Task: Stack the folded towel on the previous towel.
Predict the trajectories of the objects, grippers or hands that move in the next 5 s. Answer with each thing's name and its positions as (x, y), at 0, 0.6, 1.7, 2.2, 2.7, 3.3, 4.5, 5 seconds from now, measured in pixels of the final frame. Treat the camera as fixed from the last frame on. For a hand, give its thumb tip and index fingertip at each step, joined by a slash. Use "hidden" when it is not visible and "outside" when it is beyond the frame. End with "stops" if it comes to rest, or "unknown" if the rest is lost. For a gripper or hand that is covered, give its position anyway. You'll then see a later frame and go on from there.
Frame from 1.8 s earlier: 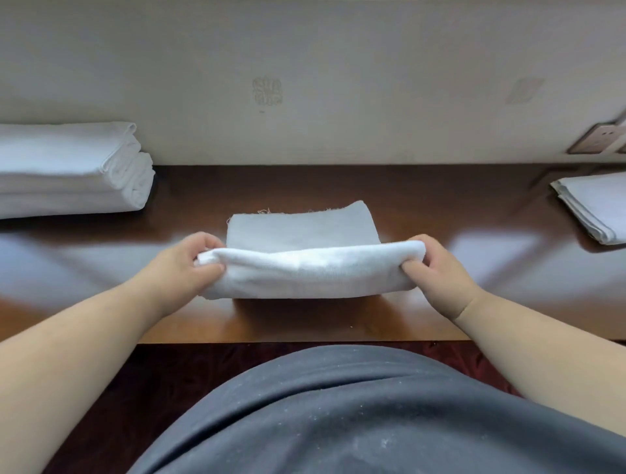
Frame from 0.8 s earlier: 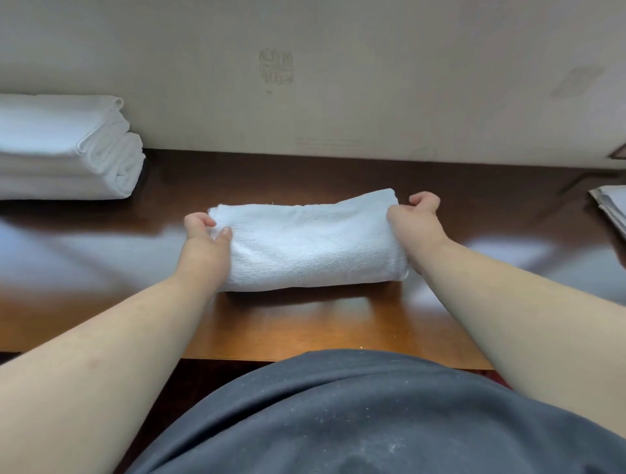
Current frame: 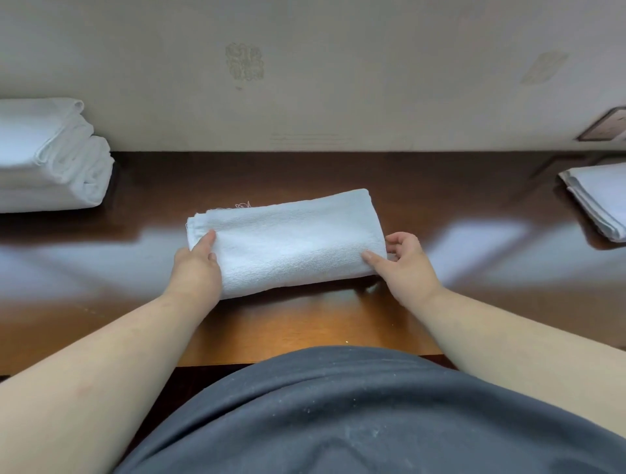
white towel with frayed edge: (291, 242) (290, 244) (270, 250) (278, 253) (269, 240) (264, 243) (258, 192) (149, 39)
left hand: (206, 249)/(207, 228) (197, 262)/(206, 229) (204, 259)/(214, 250) (206, 221)/(206, 212) (203, 212)/(194, 182) (214, 233)/(211, 193) (158, 167)/(163, 187) outside
right hand: (363, 250)/(385, 239) (382, 274)/(385, 278) (328, 264)/(352, 237) (357, 218)/(358, 222) (337, 212)/(355, 186) (303, 251)/(321, 220) (357, 179)/(354, 188) outside

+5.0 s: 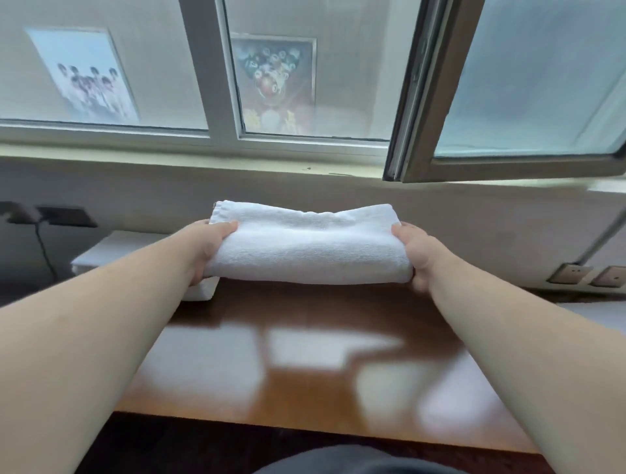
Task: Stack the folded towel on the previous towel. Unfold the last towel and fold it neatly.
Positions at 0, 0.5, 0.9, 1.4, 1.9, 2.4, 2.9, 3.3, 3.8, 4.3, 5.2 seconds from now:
white towel with frayed edge: (308, 244) (250, 229) (152, 212) (131, 210) (152, 240) (159, 254) (157, 258) (152, 254) (162, 261) (162, 261) hidden
left hand: (237, 222)/(236, 228) (147, 222)/(151, 234) (43, 205)/(55, 220) (58, 191)/(62, 204) (96, 218)/(99, 222) (108, 235)/(108, 241) (108, 229)/(105, 231) (133, 238)/(148, 225) (123, 242)/(141, 231) (141, 201)/(155, 190) (322, 219)/(337, 182)
right hand: (392, 225)/(385, 225) (345, 206)/(330, 211) (237, 192)/(233, 196) (189, 202)/(199, 201) (198, 226)/(210, 230) (201, 244)/(210, 247) (197, 246)/(215, 243) (155, 236)/(174, 223) (147, 240)/(175, 230) (183, 194)/(213, 189) (406, 222)/(455, 209)

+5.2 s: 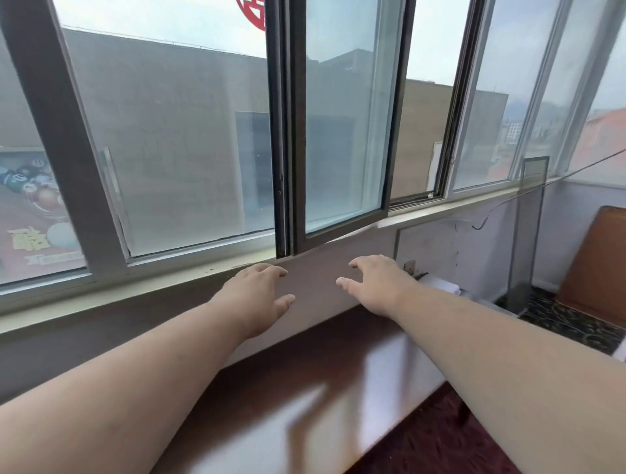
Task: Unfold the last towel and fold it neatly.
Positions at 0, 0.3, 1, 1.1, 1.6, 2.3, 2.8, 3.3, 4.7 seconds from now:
white folded towel: (440, 285) (440, 285) (440, 285) (440, 285) (440, 285) (440, 285) (440, 285) (437, 290) (433, 271)
left hand: (294, 293)/(285, 269) (356, 303)/(342, 278) (412, 294)/(406, 277) (420, 294)/(414, 278) (452, 296)/(442, 284) (437, 285)/(426, 275) (438, 296)/(425, 289) (445, 312)/(436, 306) (411, 272)/(413, 269)
right hand: (337, 276)/(351, 261) (403, 292)/(411, 279) (459, 298)/(469, 285) (467, 301)/(478, 289) (505, 300)/(509, 289) (474, 289)/(471, 279) (469, 290)/(461, 282) (463, 301)/(451, 292) (449, 260)/(446, 257)

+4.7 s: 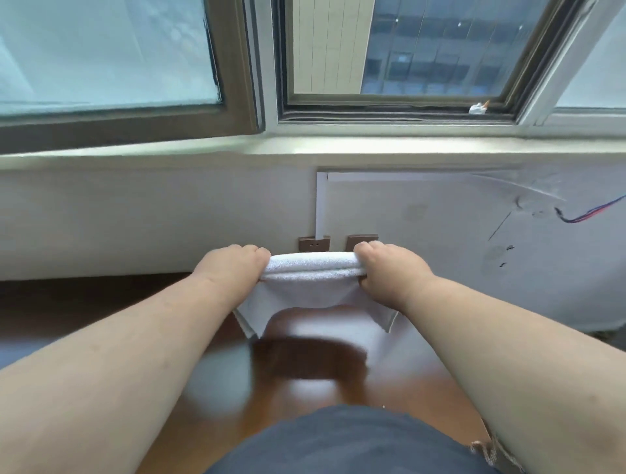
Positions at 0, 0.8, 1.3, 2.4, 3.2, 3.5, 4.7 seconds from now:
white folded towel: (313, 281) (182, 292) outside outside outside outside outside
left hand: (244, 267)/(257, 262) (17, 290)/(58, 267) outside outside outside outside outside
right hand: (367, 273)/(363, 264) (200, 287)/(227, 265) outside outside outside outside outside

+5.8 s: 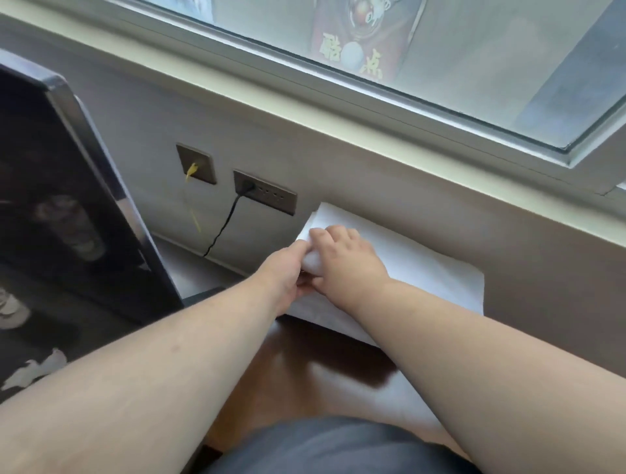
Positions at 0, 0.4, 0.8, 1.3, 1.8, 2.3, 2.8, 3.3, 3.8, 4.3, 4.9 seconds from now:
white folded towel: (401, 269) (389, 265) (394, 260) (381, 264) (390, 275) (396, 272) (392, 268) (384, 266) (389, 265) (390, 266) (383, 264)
left hand: (312, 243)/(325, 251) (321, 219)/(314, 242) (340, 207)/(331, 204) (359, 231)/(344, 206) (443, 344)/(464, 322) (448, 331)/(459, 312) (444, 337)/(459, 328) (427, 324)/(449, 298) (307, 277)/(336, 247) (311, 263)/(346, 235) (392, 325)/(448, 305)
right hand: (313, 276)/(312, 235) (312, 281)/(305, 252) (315, 273)/(310, 247) (380, 261)/(387, 250) (476, 319)/(466, 338) (478, 289)/(451, 296) (469, 260)/(462, 257) (462, 294)/(471, 302) (463, 297)/(472, 292) (465, 297)/(476, 295) (461, 321)/(443, 328)

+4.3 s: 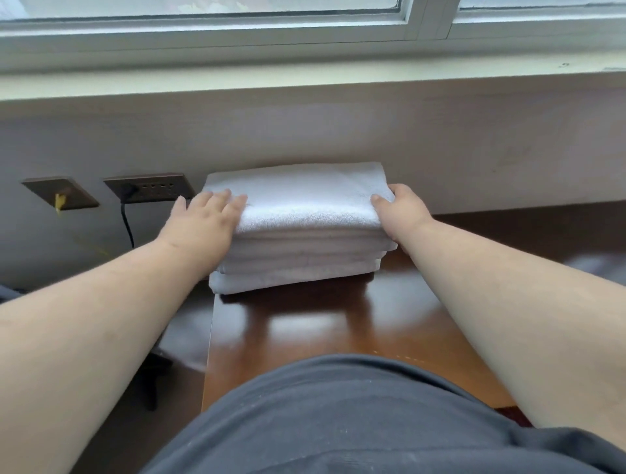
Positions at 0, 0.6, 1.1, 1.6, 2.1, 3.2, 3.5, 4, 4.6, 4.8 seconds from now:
left hand: (219, 232)/(240, 189) (323, 251)/(357, 206) (343, 242)/(397, 198) (333, 245)/(395, 193) (337, 243)/(396, 194) (207, 223)/(188, 199) (215, 210)/(215, 222) (217, 251)/(231, 256) (194, 161)/(205, 162) (311, 201)/(310, 181)
right hand: (375, 192)/(389, 187) (387, 217)/(378, 232) (386, 256)/(371, 246) (376, 272)/(372, 261) (367, 270)/(374, 276) (376, 199)/(387, 209) (370, 201)/(373, 205) (368, 197)/(370, 201) (366, 179)/(364, 152) (328, 198)/(334, 177)

